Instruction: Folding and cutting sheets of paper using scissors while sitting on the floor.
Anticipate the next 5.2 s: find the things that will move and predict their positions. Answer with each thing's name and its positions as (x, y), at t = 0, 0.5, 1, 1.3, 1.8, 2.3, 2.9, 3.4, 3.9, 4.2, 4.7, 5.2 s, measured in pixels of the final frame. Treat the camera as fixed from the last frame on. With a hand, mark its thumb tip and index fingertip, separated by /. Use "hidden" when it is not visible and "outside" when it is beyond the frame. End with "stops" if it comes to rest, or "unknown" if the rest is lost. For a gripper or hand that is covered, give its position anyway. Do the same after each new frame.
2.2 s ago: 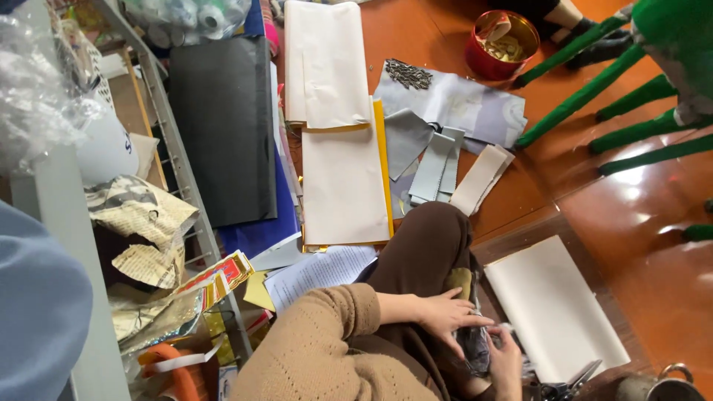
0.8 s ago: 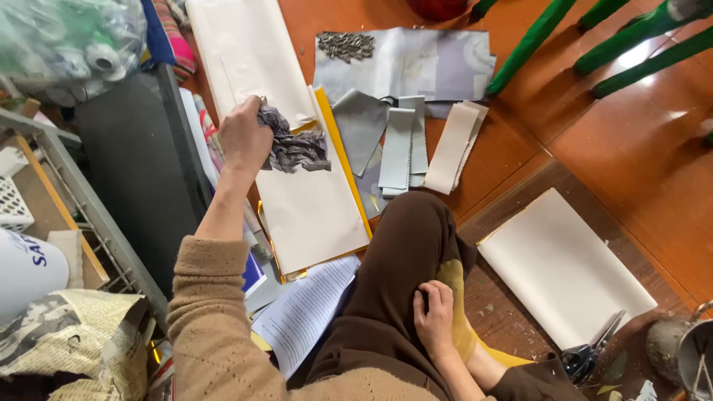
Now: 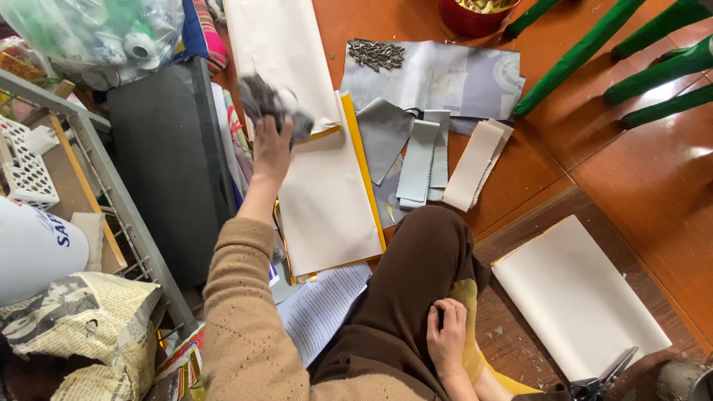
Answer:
crumpled grey paper: (271, 104) (261, 151) hidden hidden hidden hidden hidden hidden (277, 139) stops
large folded grey-lilac patterned paper: hidden hidden outside outside outside outside outside outside outside outside (478, 366) (457, 341)
left hand: (274, 145)/(284, 119) (285, 187)/(275, 177) unknown
right hand: (435, 309)/(436, 305) (430, 304)/(431, 302) (474, 325)/(471, 327) outside outside outside outside unknown

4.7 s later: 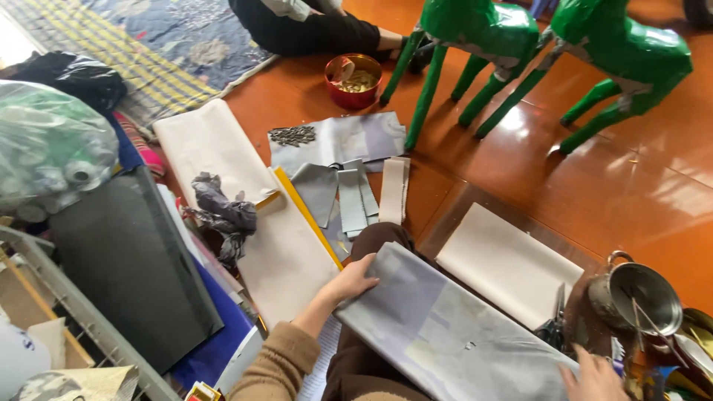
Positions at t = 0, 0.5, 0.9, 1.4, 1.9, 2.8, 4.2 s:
large folded grey-lilac patterned paper: (451, 332) (429, 325) (457, 357) stops
black-handled pinking scissors: (556, 323) (556, 323) (556, 323) (560, 307) (567, 308) (520, 279) (486, 269)
folded white paper stack: (509, 265) (509, 265) (509, 265) (508, 263) (519, 258) (517, 231) (532, 247)
left hand: (377, 281)/(374, 257) (486, 251)/(492, 238) (446, 244)/(447, 243) (439, 258)/(427, 249) (458, 259)/(447, 244) (458, 245)/(446, 219) (465, 257)/(454, 234)
right hand: (559, 365)/(573, 350) (453, 282)/(451, 291) (512, 318)/(523, 324) (543, 330)/(548, 332) (540, 327)/(549, 318) (502, 287)/(517, 283) (464, 273)/(458, 282)

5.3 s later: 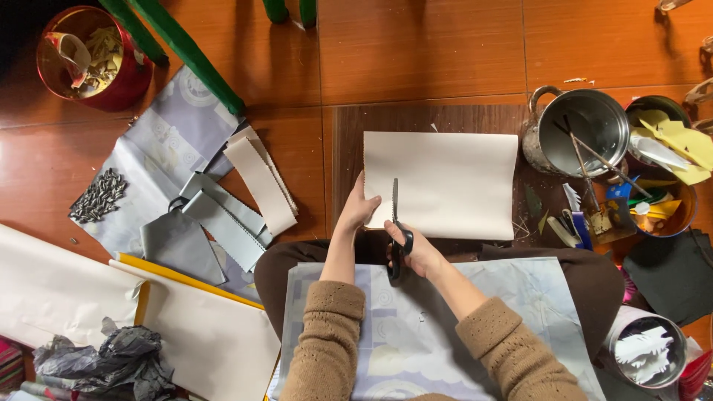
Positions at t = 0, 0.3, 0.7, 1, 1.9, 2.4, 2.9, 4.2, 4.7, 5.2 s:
black-handled pinking scissors: (396, 232) (396, 232) (394, 208) (394, 208) (398, 180) (402, 180) (400, 171) (435, 170) (446, 174) (455, 178)
folded white paper stack: (440, 185) (440, 185) (438, 176) (438, 176) (443, 180) (446, 182) (457, 188) (429, 191) stops
white zigzag-edged paper strip: hidden hidden hidden hidden hidden hidden (386, 182) (277, 176) (259, 192) (261, 205)
left hand: (380, 199)/(363, 171) (379, 199)/(360, 171) (375, 197)/(356, 172) (373, 196)/(354, 170) (379, 201)/(367, 169) (385, 202)/(370, 167) (388, 205)/(375, 169) (285, 200)/(259, 171) (276, 206)/(245, 198) (380, 188)/(360, 171)
right hand: (384, 219)/(385, 231) (380, 227)/(385, 237) (376, 207)/(381, 208) (373, 213)/(387, 200) (378, 184)/(393, 166) (382, 184)/(397, 166) (380, 179)/(401, 158) (420, 184)/(432, 150) unknown

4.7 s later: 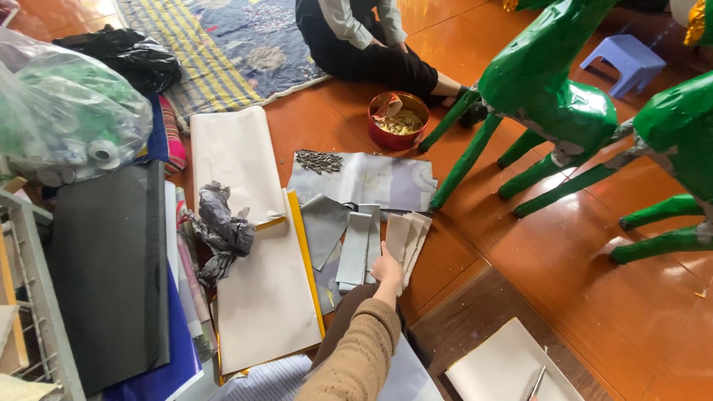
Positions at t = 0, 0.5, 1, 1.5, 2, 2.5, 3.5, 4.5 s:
black-handled pinking scissors: (526, 382) (523, 395) (517, 397) outside outside outside (471, 397) (462, 397)
folded white paper stack: (513, 368) (513, 368) (528, 391) (535, 399) (515, 340) (515, 339) (521, 342) (517, 372)
left hand: (392, 266)/(382, 241) (480, 333)/(473, 309) (462, 358)/(456, 358) (473, 380)/(473, 363) (458, 339)/(453, 309) (462, 345)/(453, 309) (464, 345)/(452, 306) (463, 369)/(452, 330)

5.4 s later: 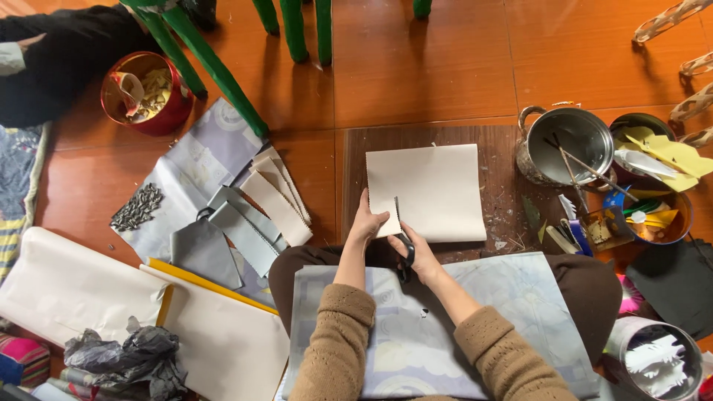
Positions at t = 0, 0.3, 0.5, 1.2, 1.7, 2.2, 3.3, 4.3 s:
black-handled pinking scissors: (403, 242) (404, 232) (406, 231) (408, 224) (409, 222) (403, 213) (406, 202) (407, 188)
folded white paper stack: (426, 193) (429, 201) (427, 200) (432, 206) (433, 207) (430, 208) (436, 200) (440, 197)
left hand: (391, 214)/(366, 189) (392, 217)/(370, 188) (392, 216)/(367, 187) (393, 221)/(381, 187) (395, 222)/(380, 190) (392, 223)/(375, 193) stops
right hand: (386, 236)/(397, 223) (395, 223)/(401, 216) (390, 226)/(401, 215) (395, 225)/(406, 210) (399, 221)/(403, 209) (389, 216)/(405, 201) (390, 202)/(404, 186) (389, 194)/(406, 175)

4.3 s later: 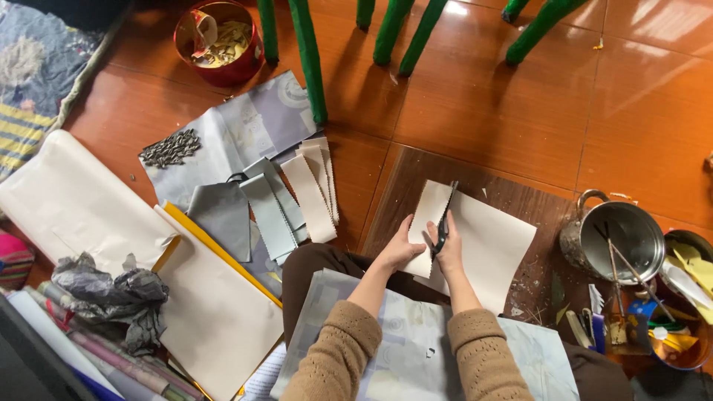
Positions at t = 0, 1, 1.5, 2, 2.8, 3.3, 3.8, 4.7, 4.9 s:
black-handled pinking scissors: (443, 223) (443, 221) (446, 222) (444, 225) (498, 270) (491, 263) (491, 266) (487, 258) (488, 260)
folded white paper stack: (479, 245) (476, 247) (478, 248) (478, 248) (467, 251) (465, 247) (469, 250) (456, 241) (451, 238)
white zigzag-edged paper strip: (426, 226) (307, 188) (304, 194) stops
left hand: (425, 250)/(409, 216) (309, 210)/(289, 186) (332, 181)/(328, 162) (413, 238)/(416, 229) (411, 256)/(417, 249) (424, 258)/(422, 254) (441, 269)/(434, 264) (419, 265)/(426, 254) (420, 260)/(419, 249)
right hand: (425, 222)/(445, 210) (431, 218)/(448, 207) (436, 218)/(453, 207) (436, 227)/(449, 212) (480, 269)/(502, 258) (470, 274)/(494, 260) (469, 277)/(496, 262) (473, 268)/(495, 247) (471, 266)/(486, 263)

